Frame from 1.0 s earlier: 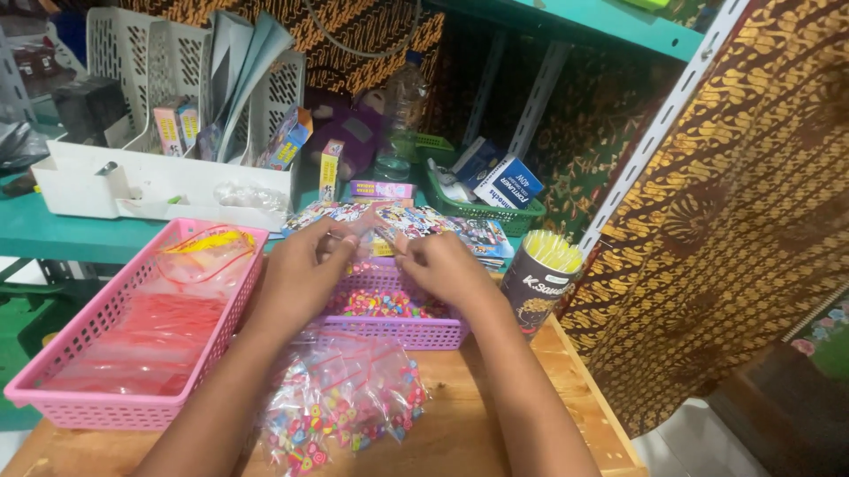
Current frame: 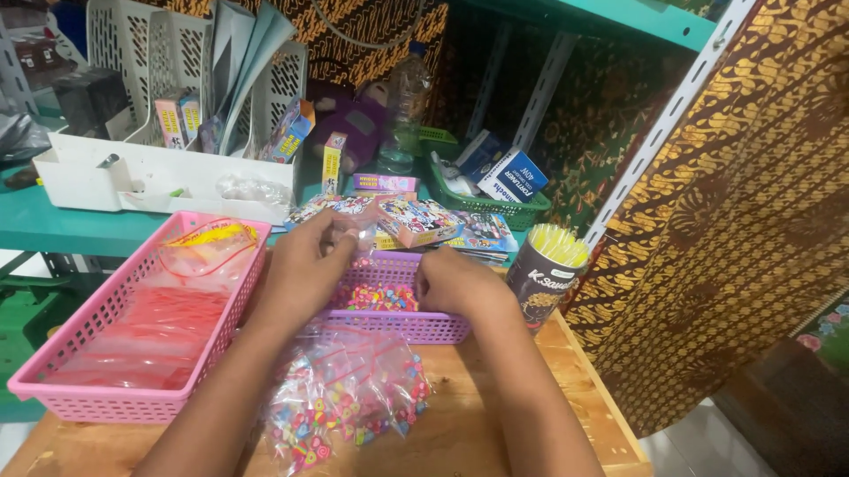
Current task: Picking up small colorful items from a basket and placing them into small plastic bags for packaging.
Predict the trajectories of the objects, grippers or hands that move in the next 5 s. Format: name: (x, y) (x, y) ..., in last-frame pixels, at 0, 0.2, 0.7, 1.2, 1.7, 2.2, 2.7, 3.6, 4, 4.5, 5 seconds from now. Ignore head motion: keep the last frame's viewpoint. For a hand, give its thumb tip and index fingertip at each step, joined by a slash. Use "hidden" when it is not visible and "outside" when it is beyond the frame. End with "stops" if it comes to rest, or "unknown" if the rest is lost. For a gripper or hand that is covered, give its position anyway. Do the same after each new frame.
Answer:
small clear plastic bag: (361, 242) (361, 243) (363, 244) (368, 251) (369, 246) (371, 253) stops
small green bead: hidden hidden hidden (389, 223) (389, 226) (382, 233) (381, 237) (383, 244) (382, 245) (381, 246) (373, 256)
left hand: (353, 239)/(359, 233) (353, 240)/(358, 235) (352, 241)/(356, 236) (363, 248)/(367, 239) (358, 233)/(370, 227) (367, 241)/(378, 234) (364, 255)/(374, 242) (371, 256)/(376, 246) (370, 251)/(373, 243) (367, 247)/(373, 242) (370, 241)/(375, 239)
right hand: (421, 308)/(425, 306) (425, 306)/(422, 303) (419, 308)/(419, 302) (396, 235)/(394, 217) (395, 234)/(394, 218) (387, 239)/(383, 222) (385, 243)/(379, 225) (384, 255)/(379, 239) (383, 254)/(377, 240) (385, 245)/(383, 240) (380, 254)/(377, 246)

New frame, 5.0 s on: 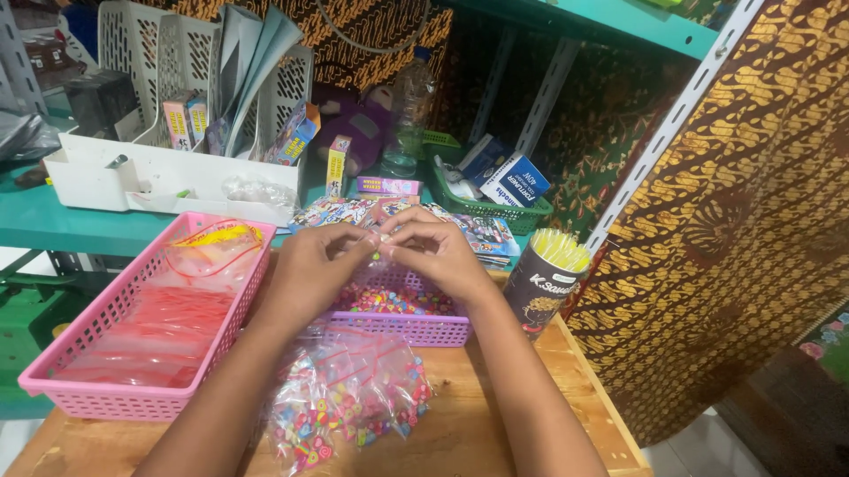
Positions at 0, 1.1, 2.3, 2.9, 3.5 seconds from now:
left hand: (374, 242)/(379, 239) (367, 240)/(377, 239) (367, 240)/(374, 231) (372, 258)/(381, 238) (374, 264)/(371, 242)
right hand: (384, 255)/(381, 246) (388, 249)/(392, 209) (378, 273)/(376, 231) (382, 269)/(381, 228) (381, 268)/(377, 234)

